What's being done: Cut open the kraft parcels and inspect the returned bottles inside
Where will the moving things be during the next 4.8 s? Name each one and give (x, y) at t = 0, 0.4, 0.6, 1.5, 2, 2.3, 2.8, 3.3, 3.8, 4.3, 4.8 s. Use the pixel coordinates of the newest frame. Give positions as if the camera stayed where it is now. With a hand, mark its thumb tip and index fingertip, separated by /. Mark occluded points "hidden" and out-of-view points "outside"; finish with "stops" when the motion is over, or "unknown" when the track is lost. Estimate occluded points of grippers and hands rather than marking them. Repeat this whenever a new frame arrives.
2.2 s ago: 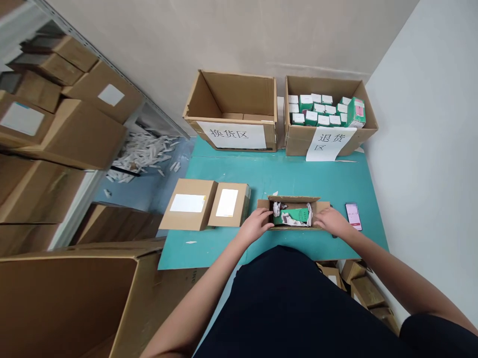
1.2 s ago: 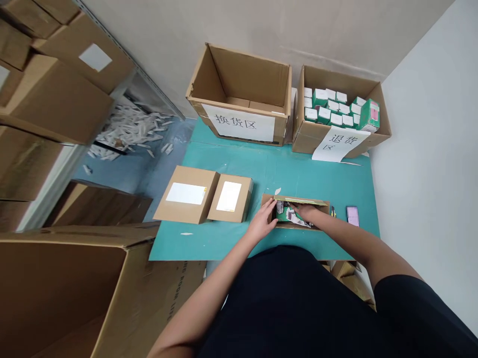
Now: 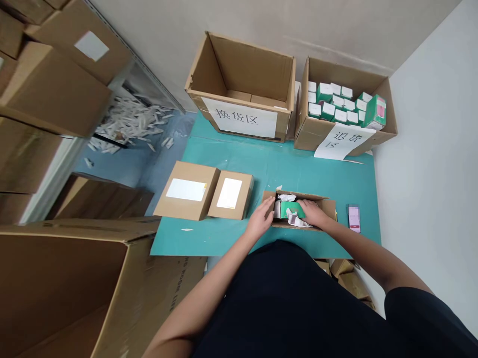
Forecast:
open kraft parcel with paper padding: (297, 211) (299, 210) (297, 209) (300, 199) (295, 196) (295, 194) (298, 198) stops
green and white product box: (292, 209) (292, 206) (293, 202) (297, 187) (308, 186) (325, 195) (319, 217) (305, 232) (302, 226) (293, 224) (285, 221)
left hand: (272, 211)/(276, 197) (269, 204)/(266, 191) (268, 202)/(270, 198) (300, 214)/(300, 207) (286, 212)/(290, 204) (285, 200)/(290, 197) (289, 207)/(294, 200) (290, 237)/(294, 221) (289, 241)/(288, 221) (286, 239)/(282, 214) (283, 233)/(279, 216)
right hand: (300, 217)/(295, 203) (304, 212)/(298, 199) (303, 212)/(300, 195) (300, 201)/(305, 181) (305, 203)/(315, 181) (313, 209)/(326, 187) (309, 232)/(319, 207) (298, 248)/(299, 227) (290, 243)/(301, 221) (289, 239)/(291, 217) (287, 228)/(283, 217)

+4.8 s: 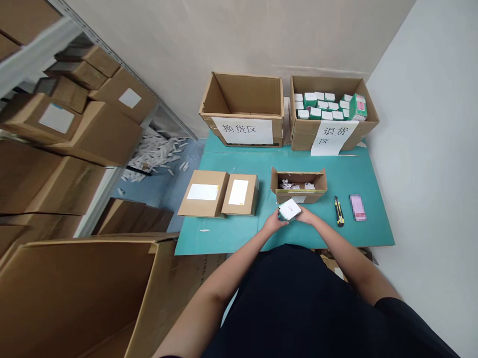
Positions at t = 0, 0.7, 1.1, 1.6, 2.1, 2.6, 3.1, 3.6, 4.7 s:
cream white bottle: hidden hidden hidden hidden (291, 215) (290, 216) (302, 205) (300, 216) (297, 220)
left hand: (289, 224)/(284, 210) (288, 228)/(288, 207) (293, 222)/(288, 206) (288, 213)/(288, 205) (285, 211)/(284, 213) (285, 210)/(282, 213) (280, 204)/(280, 204) (291, 238)/(294, 211) (291, 248)/(290, 218)
right hand: (292, 218)/(287, 208) (293, 229)/(291, 210) (301, 205)/(301, 204) (296, 215)/(290, 211) (297, 218)/(292, 208) (296, 217)/(289, 212) (310, 203)/(307, 183) (316, 207)/(306, 184) (308, 217)/(306, 194)

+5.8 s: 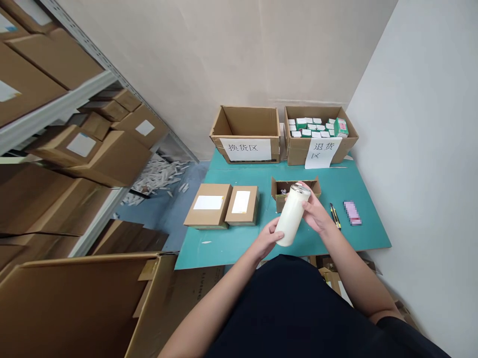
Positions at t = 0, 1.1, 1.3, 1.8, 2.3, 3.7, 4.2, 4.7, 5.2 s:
cream white bottle: (292, 215) (291, 209) (290, 214) (293, 216) (302, 229) (293, 212) (293, 213) (290, 217) (286, 222)
left hand: (283, 234)/(290, 220) (289, 231)/(284, 211) (277, 228)/(293, 219) (284, 235)/(285, 219) (286, 227)/(289, 219) (282, 220)/(286, 209) stops
right hand: (301, 203)/(297, 184) (294, 195)/(299, 182) (300, 197)/(295, 180) (293, 216)/(293, 190) (303, 236)/(302, 218) (296, 217)/(300, 202) (294, 220)/(294, 205) (290, 225)/(289, 211) (285, 230)/(284, 217)

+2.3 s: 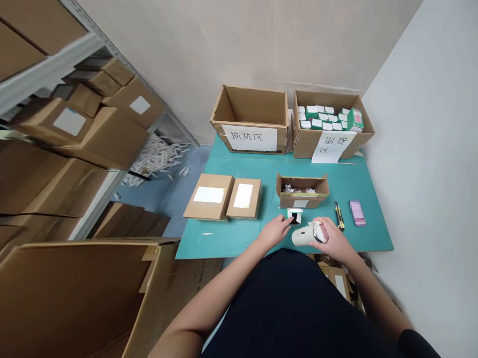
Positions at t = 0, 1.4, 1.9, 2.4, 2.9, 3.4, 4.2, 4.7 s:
cream white bottle: (309, 235) (300, 214) (300, 216) (295, 219) (289, 221) (290, 220) hidden hidden
left hand: (290, 228)/(294, 219) (285, 219)/(290, 207) (283, 217)/(288, 207) (284, 217)/(289, 208) (284, 218)/(289, 209) (284, 217)/(286, 207) (286, 222)/(292, 214) (288, 226)/(291, 217)
right hand: (310, 242)/(310, 223) (303, 220)/(307, 205) (300, 223)/(301, 207) (295, 227)/(294, 212) (288, 230)/(288, 216) (293, 223)/(288, 214) (301, 222)/(296, 211) (298, 226)/(295, 219)

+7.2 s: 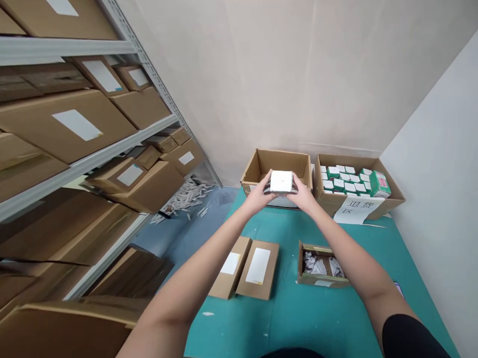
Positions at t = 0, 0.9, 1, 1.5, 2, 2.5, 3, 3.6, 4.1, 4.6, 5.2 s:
open kraft parcel with paper padding: (324, 266) (324, 266) (324, 266) (324, 266) (325, 272) outside outside hidden hidden hidden hidden
green and white product box: (281, 183) (285, 189) (285, 188) (301, 186) hidden hidden hidden hidden hidden hidden hidden
left hand: (279, 195)/(273, 170) (284, 188)/(283, 185) (285, 184)/(283, 184) (290, 232)/(284, 224) (307, 271)/(301, 273) (321, 347)/(315, 332) outside unknown
right hand: (282, 195)/(288, 171) (284, 188)/(285, 185) (284, 185)/(284, 183) (357, 247)/(359, 243) (359, 284)/(352, 273) outside outside unknown

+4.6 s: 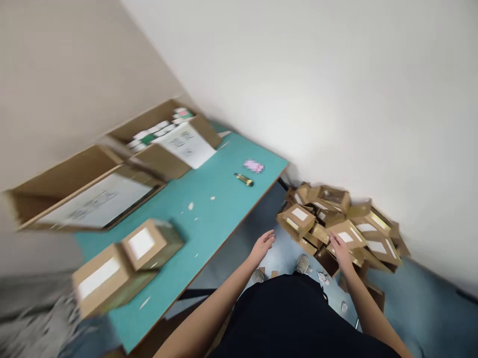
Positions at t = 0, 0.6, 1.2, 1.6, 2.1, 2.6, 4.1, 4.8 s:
small sealed kraft parcel with white label: (151, 245) (151, 245) (151, 245) (145, 251) (191, 228) (187, 223) (191, 220) (189, 219)
left hand: (275, 238)/(274, 232) (151, 302)/(162, 291) (139, 286)/(148, 283) (152, 262)/(157, 265) (175, 249)/(179, 247) (157, 232)/(169, 232) (167, 235)/(172, 233) (175, 241)/(173, 236)
right hand: (330, 237)/(328, 232) (206, 250)/(214, 242) (134, 237)/(142, 234) (142, 233)/(142, 230) (205, 215)/(210, 213) unknown

